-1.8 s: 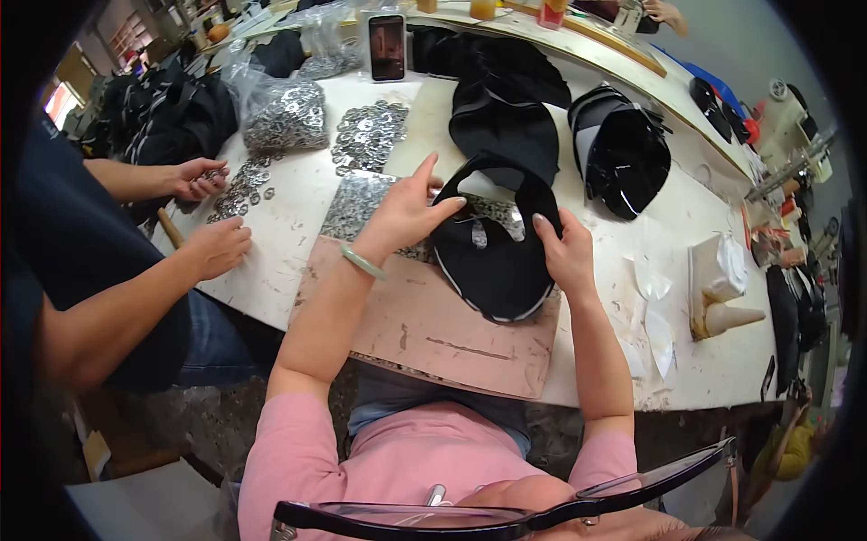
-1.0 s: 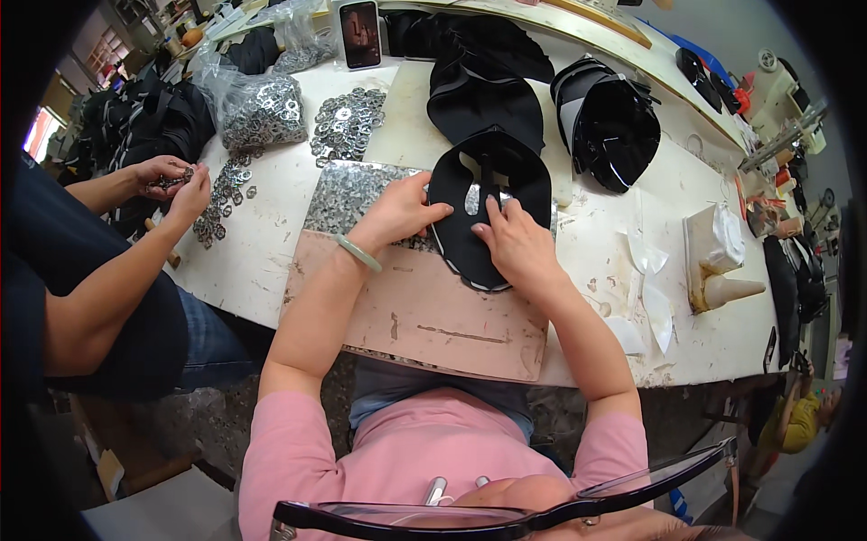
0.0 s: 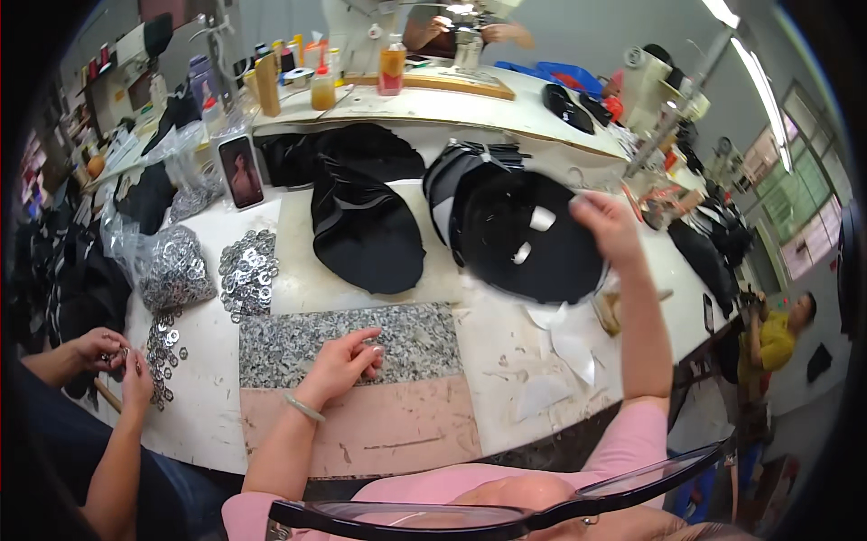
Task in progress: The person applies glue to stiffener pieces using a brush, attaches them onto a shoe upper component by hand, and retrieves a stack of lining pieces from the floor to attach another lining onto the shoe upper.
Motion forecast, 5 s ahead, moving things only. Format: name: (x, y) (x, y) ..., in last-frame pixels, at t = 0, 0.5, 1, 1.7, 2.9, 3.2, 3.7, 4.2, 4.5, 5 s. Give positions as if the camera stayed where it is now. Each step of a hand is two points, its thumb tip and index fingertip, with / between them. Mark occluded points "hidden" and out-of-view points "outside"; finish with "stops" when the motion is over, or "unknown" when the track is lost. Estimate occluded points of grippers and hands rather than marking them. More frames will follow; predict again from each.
black shoe upper: (531, 241) (521, 103) stops
black shoe upper with grey toe: (495, 216) (495, 216) (495, 216) (495, 216) (495, 216) (495, 216) (495, 216) (495, 216) (500, 210) (484, 231)
left hand: (377, 351)/(379, 334) (389, 352)/(394, 332) (393, 347)/(396, 330) (394, 335)/(395, 318) (309, 302)/(293, 288) (291, 299)/(291, 289) (379, 264)/(377, 251) (368, 362)/(370, 347) (372, 375)/(373, 359) (348, 368)/(352, 345)
right hand: (574, 205)/(568, 200) (522, 111)/(529, 114) (442, 399)/(432, 399) (435, 394)/(429, 398) (425, 418)/(420, 417) (422, 423)/(416, 424) (480, 284)/(482, 276) (485, 273)/(475, 221) (501, 247)/(498, 200) (527, 368)/(515, 276)

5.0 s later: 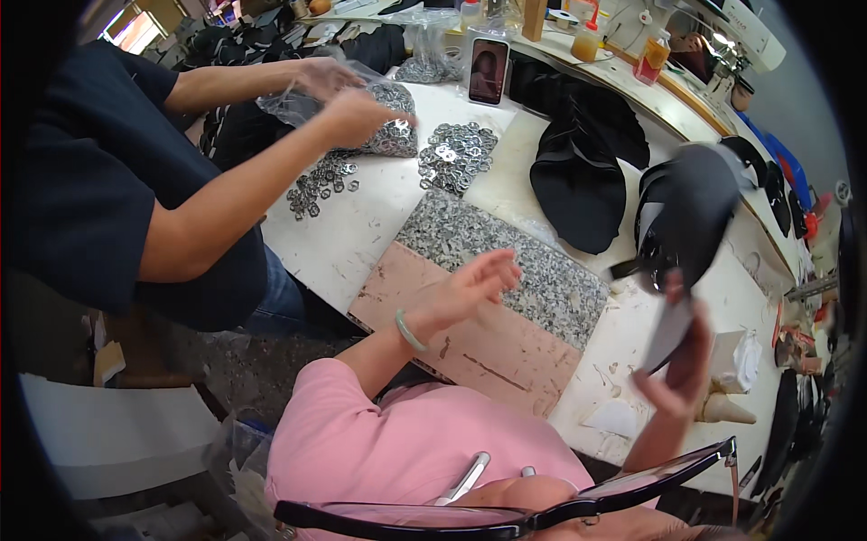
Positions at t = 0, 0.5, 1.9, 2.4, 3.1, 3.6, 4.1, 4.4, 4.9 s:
black shoe upper with grey toe: (691, 243) (541, 335) (517, 322) (492, 241) (503, 275) stops
left hand: (505, 280)/(517, 265) (479, 258)/(510, 269) (490, 296)/(512, 266) (439, 242)/(447, 229) (480, 338)/(481, 310) (388, 395)/(384, 388) (374, 430)/(375, 424) (433, 431)/(441, 423) (535, 455)/(568, 444)
right hand: (645, 377)/(689, 296) (617, 335)/(576, 313) (567, 369)/(591, 345) (652, 430)/(666, 432) (536, 398)/(538, 391) (508, 366)/(505, 360) (500, 360)/(503, 353) (504, 426)/(507, 415) (481, 539)/(477, 536)

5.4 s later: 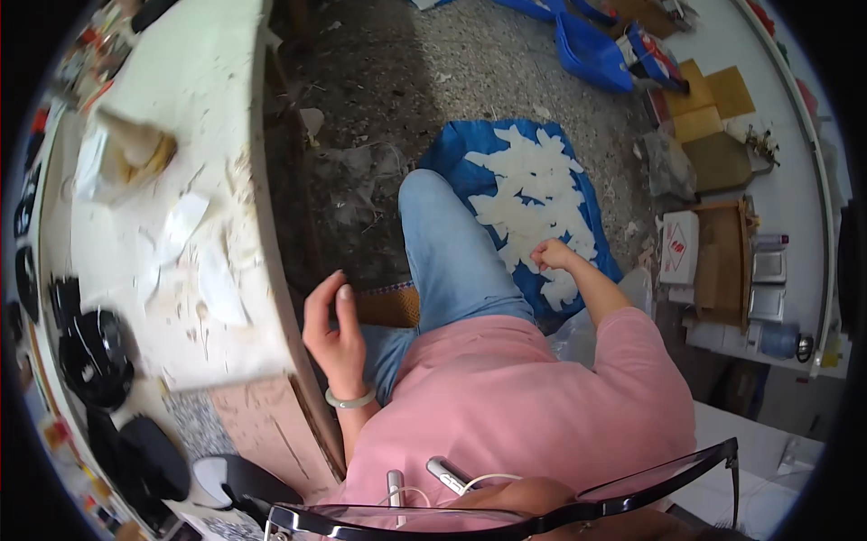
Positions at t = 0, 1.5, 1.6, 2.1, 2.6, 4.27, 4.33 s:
bunch of white lining pieces: (549, 216) (549, 212) (547, 210) (559, 211) (603, 226) (740, 219) (735, 201)
left hand: (342, 292)/(337, 279) (481, 255)/(494, 245) (480, 257)/(492, 246) (484, 242)/(494, 229) (483, 234)/(490, 224) (491, 217)/(497, 208) (491, 214)/(495, 205)
right hand: (530, 257)/(534, 263) (503, 209)/(513, 203) (513, 212)/(519, 206) (567, 204)/(571, 207) (628, 227)/(635, 236) (790, 220)/(794, 236) (787, 203)/(793, 221)

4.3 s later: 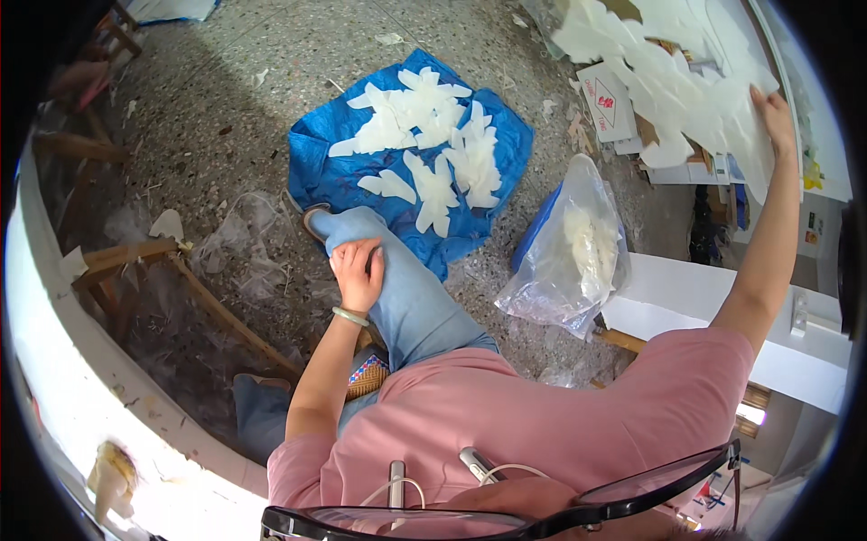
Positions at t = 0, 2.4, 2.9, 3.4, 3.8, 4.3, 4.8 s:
bunch of white lining pieces: (677, 81) hidden outside hidden hidden hidden hidden
left hand: (379, 254)/(379, 242) outside outside outside unknown

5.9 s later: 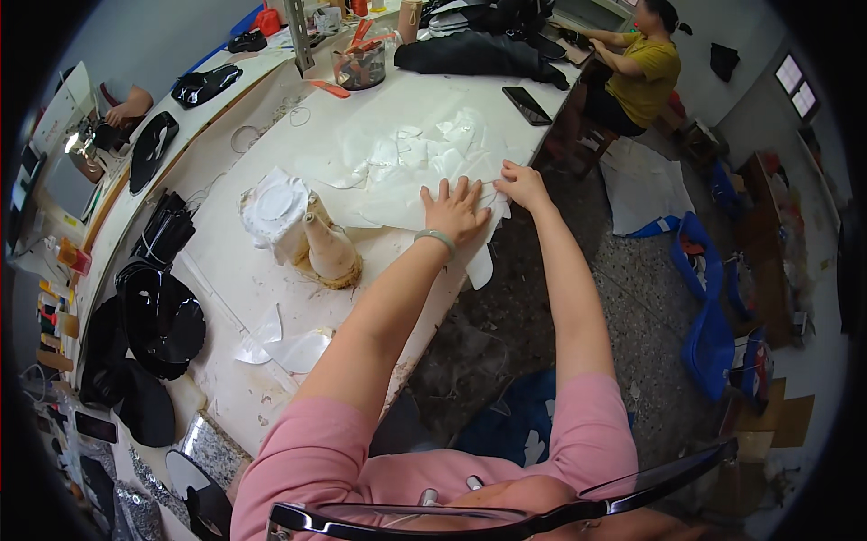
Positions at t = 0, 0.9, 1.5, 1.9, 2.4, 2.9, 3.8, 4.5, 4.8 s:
single white lining piece: hidden hidden hidden (512, 147) (542, 167) (493, 261) (338, 503) (283, 509) (266, 506)
left hand: (486, 212)/(476, 183) (489, 213)/(477, 183) (491, 212)/(478, 183) (493, 213)/(483, 182) (493, 209)/(482, 181) (538, 276)/(541, 230) (125, 482)/(115, 481) outside/(224, 532) (237, 535)/(226, 519)
right hand: (495, 185)/(504, 173) (502, 187)/(507, 183) (486, 141)/(507, 134) (503, 132)/(508, 122) (576, 160)/(574, 154) (645, 280)/(637, 259) (340, 506)/(327, 492) (301, 527)/(268, 504) (270, 515)/(245, 488)

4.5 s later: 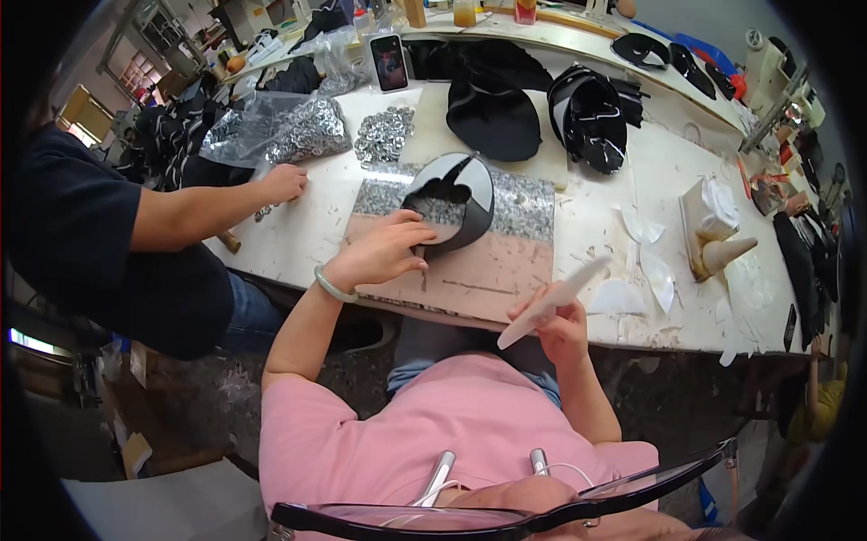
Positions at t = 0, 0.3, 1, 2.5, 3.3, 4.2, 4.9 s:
black shoe upper with grey toe: (448, 206) (477, 211) (512, 218) (498, 209) (479, 210) (436, 239) (520, 207)
single white lining piece: (555, 302) (557, 284) (574, 252) (547, 236) (520, 256) (479, 270) (538, 258)
left hand: (428, 265)/(435, 238) (479, 258)/(482, 241) (543, 251)/(559, 234) (519, 265)/(525, 258) (498, 276)/(506, 261) (452, 267)/(467, 271) (506, 190)/(518, 237)
right hand: (541, 326)/(542, 284) (555, 291)/(558, 257) (572, 258)/(578, 238) (543, 266)/(545, 253) (525, 270)/(525, 257) (493, 279)/(491, 254) (544, 270)/(552, 256)

